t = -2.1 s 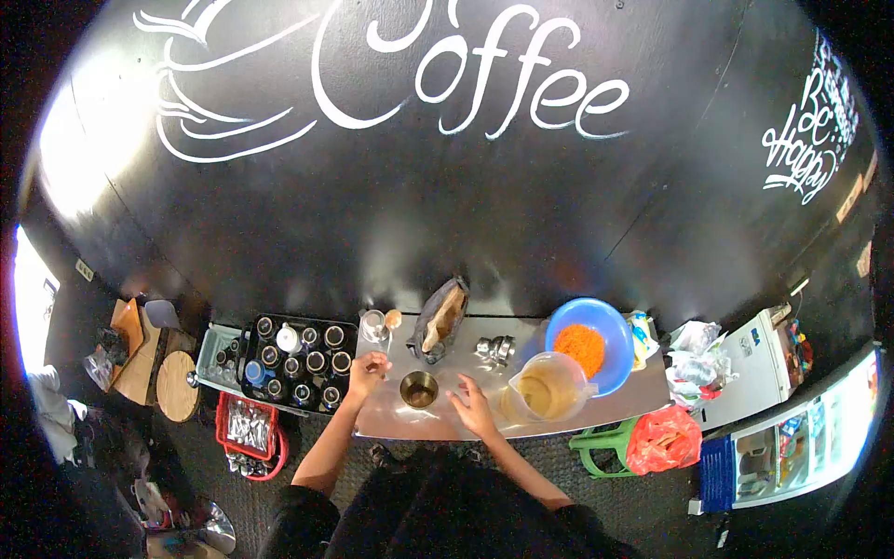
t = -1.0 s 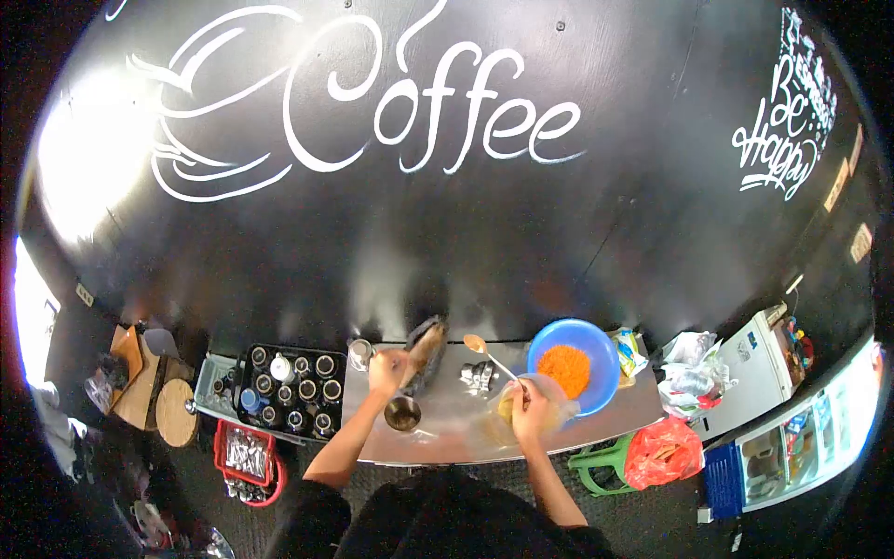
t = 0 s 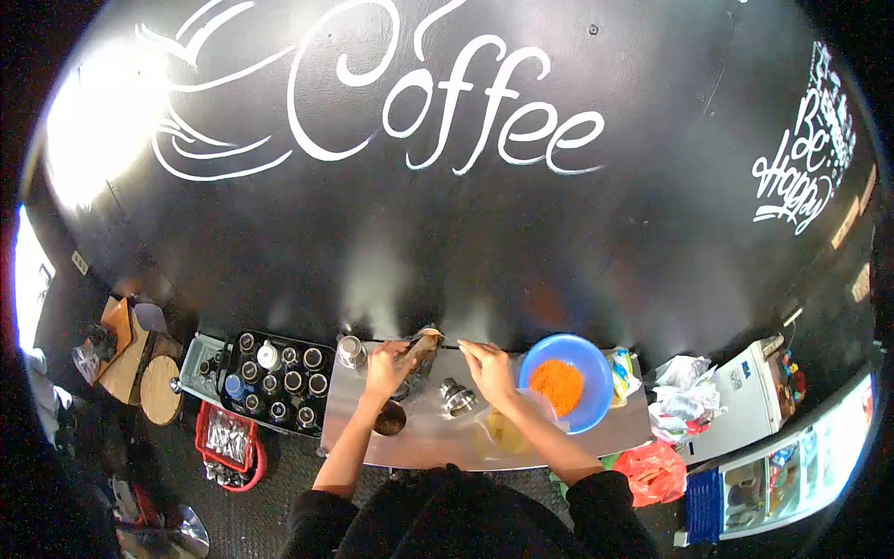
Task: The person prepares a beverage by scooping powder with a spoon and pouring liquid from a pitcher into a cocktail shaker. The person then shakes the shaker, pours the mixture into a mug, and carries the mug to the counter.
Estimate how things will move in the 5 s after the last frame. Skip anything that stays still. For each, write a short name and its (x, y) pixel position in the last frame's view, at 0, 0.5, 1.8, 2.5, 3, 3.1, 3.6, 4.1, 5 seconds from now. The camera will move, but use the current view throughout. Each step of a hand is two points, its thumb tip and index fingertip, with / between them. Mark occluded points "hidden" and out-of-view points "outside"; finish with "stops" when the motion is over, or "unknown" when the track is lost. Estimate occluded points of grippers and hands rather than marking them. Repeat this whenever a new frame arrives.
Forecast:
left hand: (414, 362)/(408, 346) (421, 349)/(418, 346) (423, 358)/(420, 355) (415, 353)/(412, 348) (414, 359)/(412, 353) (405, 360)/(404, 355) (393, 371)/(387, 364) (384, 379)/(380, 373) (484, 418)/(484, 413)
right hand: (465, 352)/(461, 343) (480, 345)/(474, 337) (465, 340)/(459, 342) (471, 334)/(463, 338) (448, 355)/(443, 355) (441, 356)/(436, 356) (428, 357)/(430, 361) (422, 355)/(425, 360) (464, 336)/(460, 339)

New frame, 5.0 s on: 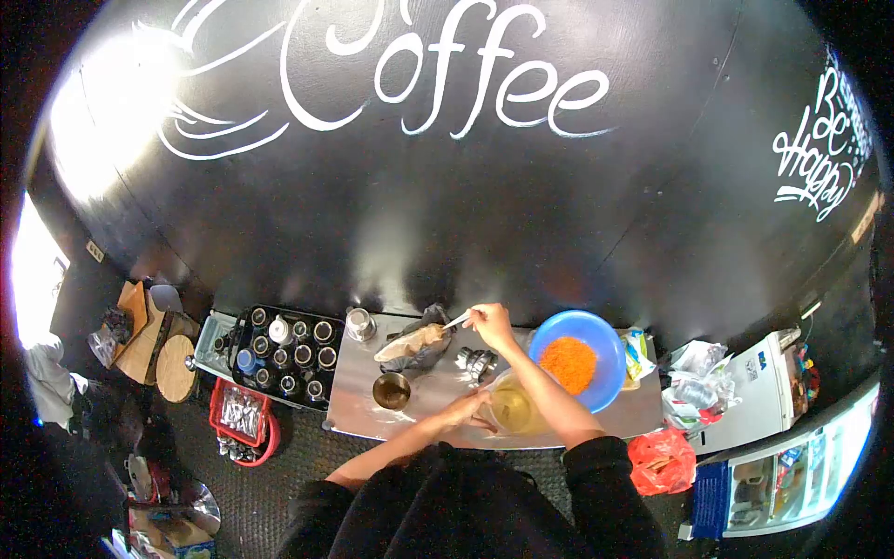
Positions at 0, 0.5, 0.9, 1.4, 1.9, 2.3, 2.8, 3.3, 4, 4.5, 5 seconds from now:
long metal spoon: (455, 321) (460, 318) (454, 325) (456, 326) (458, 329) (466, 323) (473, 323) (413, 382) (404, 401) (407, 382) (460, 336)
left hand: (489, 395)/(490, 390) (484, 375)/(488, 376) (404, 339)/(400, 328) (405, 342)/(404, 338) (405, 345)/(405, 339) (403, 347)/(401, 341) (398, 343)/(396, 337) (380, 375)/(376, 365) (378, 382)/(380, 369) (382, 380)/(383, 369) (378, 360)/(373, 362)
right hand: (470, 309)/(466, 312) (479, 306)/(473, 310) (469, 311)/(464, 315) (472, 312)/(466, 316) (474, 315)/(470, 322) (485, 311)/(481, 319) (501, 312)/(496, 321) (432, 377)/(429, 375) (418, 412)/(410, 403) (432, 383)/(432, 382) (482, 336)/(483, 333)

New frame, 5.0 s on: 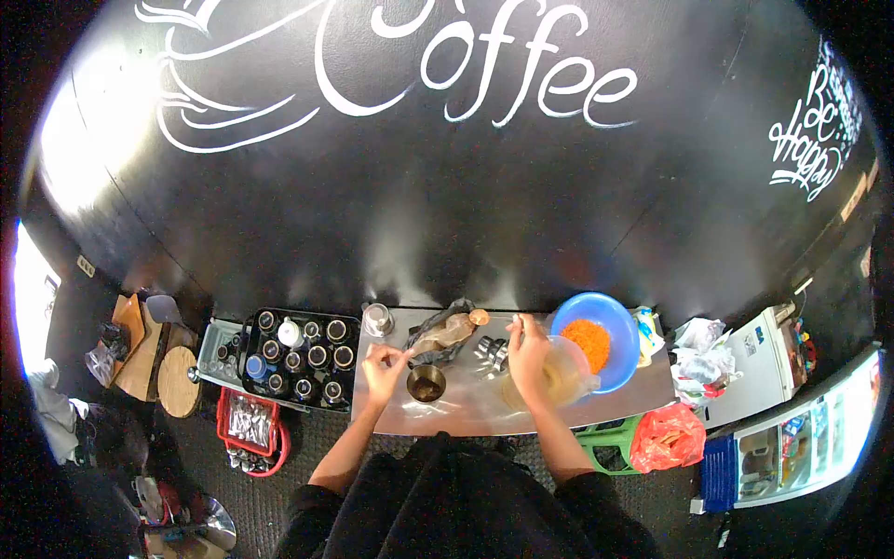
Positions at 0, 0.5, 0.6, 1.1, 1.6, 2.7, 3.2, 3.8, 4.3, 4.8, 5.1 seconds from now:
long metal spoon: (496, 321) (477, 322) (476, 323) (464, 358) (446, 385) (478, 342) (457, 357) (462, 363) stops
steel cocktail shaker cup: (426, 383) (426, 383) (426, 383) (426, 383) (428, 382) (436, 380) (434, 380) (441, 382) (497, 397) stops
clear plastic pitcher: (555, 375) (555, 375) (555, 375) (555, 375) (555, 375) (555, 375) (555, 375) (555, 375) (556, 374) (559, 380) (563, 391)
left hand: (408, 354)/(403, 356) (450, 332)/(446, 327) (449, 330)/(446, 327) (413, 357)/(413, 361) (417, 363)/(423, 362) (424, 362)/(428, 361) (423, 363)/(426, 362) (455, 401)/(438, 363) (505, 415)/(486, 380) stops
right hand: (519, 320)/(518, 317) (492, 311)/(491, 317) (490, 314)/(489, 316) (495, 355)/(492, 354) (462, 392)/(454, 388) (503, 346)/(497, 347) (474, 351)/(469, 352) (486, 400)/(489, 390) (583, 380)/(590, 376) (573, 399)/(571, 403) (584, 401)/(581, 405)

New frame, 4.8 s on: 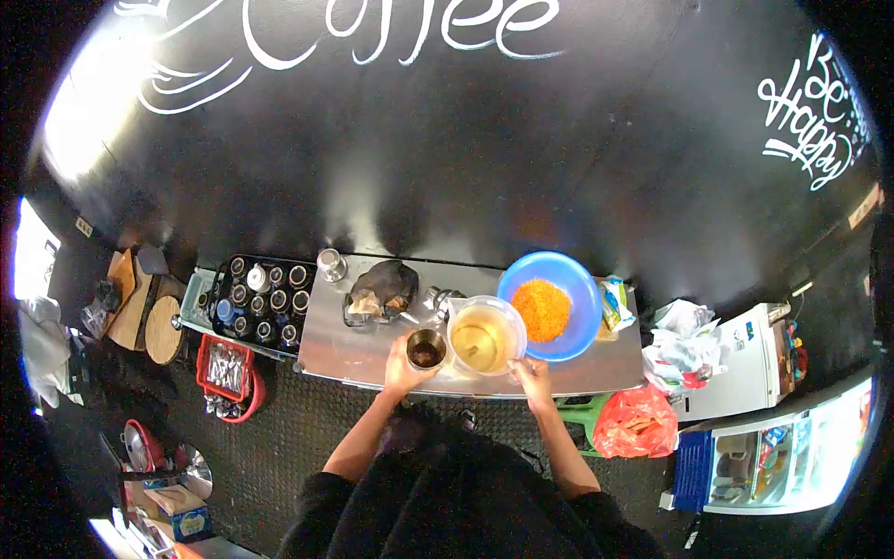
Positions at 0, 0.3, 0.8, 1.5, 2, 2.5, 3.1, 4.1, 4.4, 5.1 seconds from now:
steel cocktail shaker cup: (426, 349) (427, 343) (425, 342) (425, 341) (423, 343) (425, 341) (425, 341) (425, 342) (426, 341) (407, 336)
clear plastic pitcher: (483, 337) (487, 348) (487, 367) (483, 363) (487, 364) (490, 365) (486, 365) (490, 363) (490, 354) (487, 339)
left hand: (438, 368)/(414, 332) (438, 363)/(418, 325) (435, 362)/(418, 324) (433, 363)/(415, 323) (432, 362)/(415, 324) (433, 362)/(417, 324) (433, 365)/(414, 325) (431, 365)/(413, 325) (432, 365)/(413, 325) (421, 357)/(395, 323)
right hand: (509, 362)/(507, 367) (520, 366)/(517, 370) (518, 377)/(519, 376) (516, 368)/(518, 367) (515, 371)/(525, 363) (517, 371)/(527, 370) (510, 366)/(519, 372) (517, 367)/(518, 368) (523, 364)/(524, 369) (525, 324)/(534, 330)

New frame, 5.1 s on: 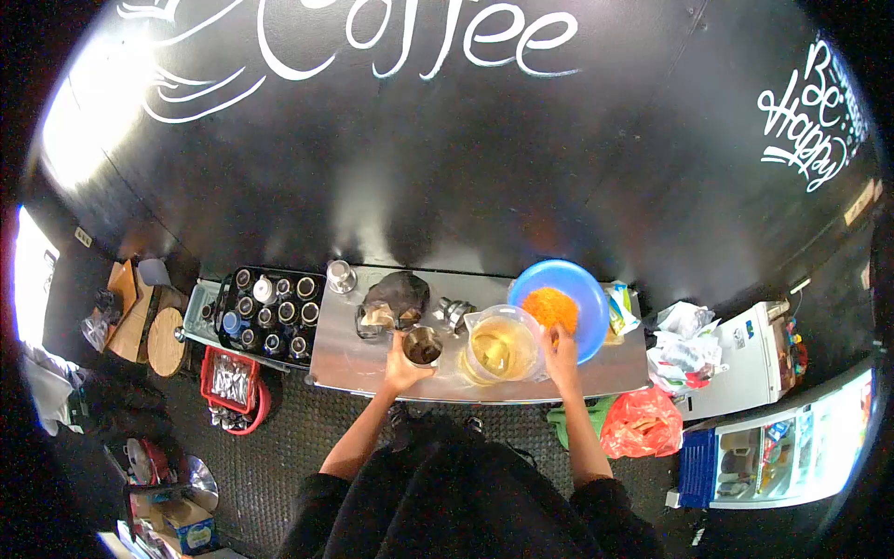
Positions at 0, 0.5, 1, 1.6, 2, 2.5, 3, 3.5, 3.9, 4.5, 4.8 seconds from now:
steel cocktail shaker cup: (422, 347) (365, 320) (339, 297) (391, 333) (436, 397) (425, 432) (341, 407) (277, 349) (325, 337) (467, 295) (432, 275)
steel cocktail shaker lid: (453, 313) (453, 313) (426, 296) (386, 357) (451, 447) (426, 485) (254, 408) (163, 313) (188, 291) (485, 252) (454, 248)
left hand: (437, 367)/(410, 334) (384, 348)/(361, 308) (351, 327)/(337, 282) (411, 365)/(395, 308) (454, 419)/(439, 364) (445, 451)/(436, 398) (354, 414)/(358, 367) (292, 357)/(296, 301) (349, 338)/(343, 283) (285, 289)/(331, 272) (259, 284)/(294, 282)
right hand: (538, 332)/(547, 337) (435, 324)/(448, 311) (428, 304)/(448, 286) (411, 339)/(445, 313) (448, 397)/(482, 363) (420, 429)/(457, 380) (352, 409)/(367, 326) (266, 333)/(299, 265) (314, 326)/(362, 228) (499, 256)/(492, 246) (450, 273)/(460, 250)

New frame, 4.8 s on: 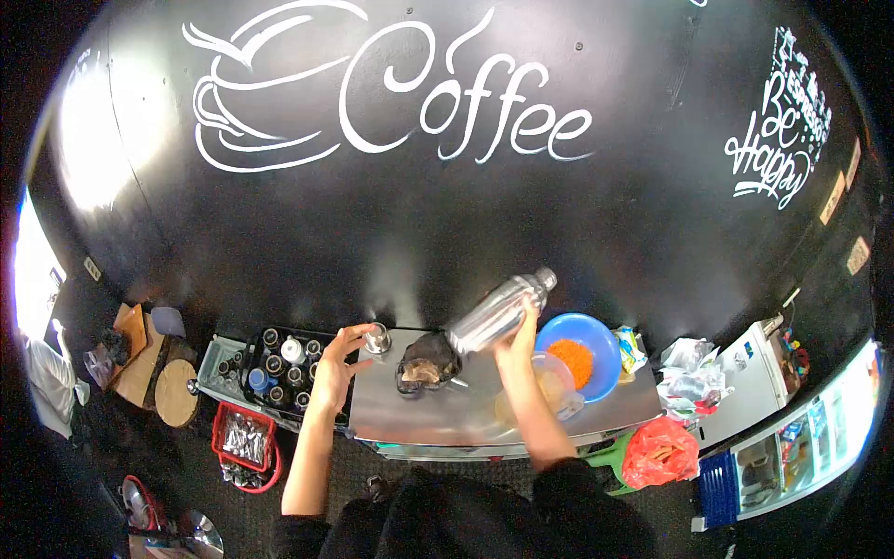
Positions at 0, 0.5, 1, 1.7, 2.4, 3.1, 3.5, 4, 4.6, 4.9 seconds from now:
steel cocktail shaker cup: (482, 326) (455, 322) (445, 332) (441, 332) (389, 390) (403, 370) (451, 366) (450, 364) (425, 403) (395, 373)
steel cocktail shaker lid: (525, 292) (504, 282) (483, 283) (487, 274) (417, 324) (436, 320) (495, 313) (498, 329) (432, 368) (384, 353)
left hand: (341, 329)/(370, 329) (344, 316)/(373, 328) (352, 326)/(370, 336) (358, 333)/(376, 339) (397, 413)/(415, 369) (415, 400)/(396, 342) (359, 372)/(344, 319) (336, 338)/(333, 313) (327, 326)/(332, 303) (374, 382)/(385, 323)
right hand: (500, 322)/(502, 304) (490, 303)/(479, 292) (490, 295)/(467, 284) (473, 300)/(465, 291) (396, 383)/(403, 297) (390, 374)/(444, 330) (454, 358)/(490, 333) (456, 365)/(477, 338) (428, 396)/(453, 358) (383, 395)/(419, 340)

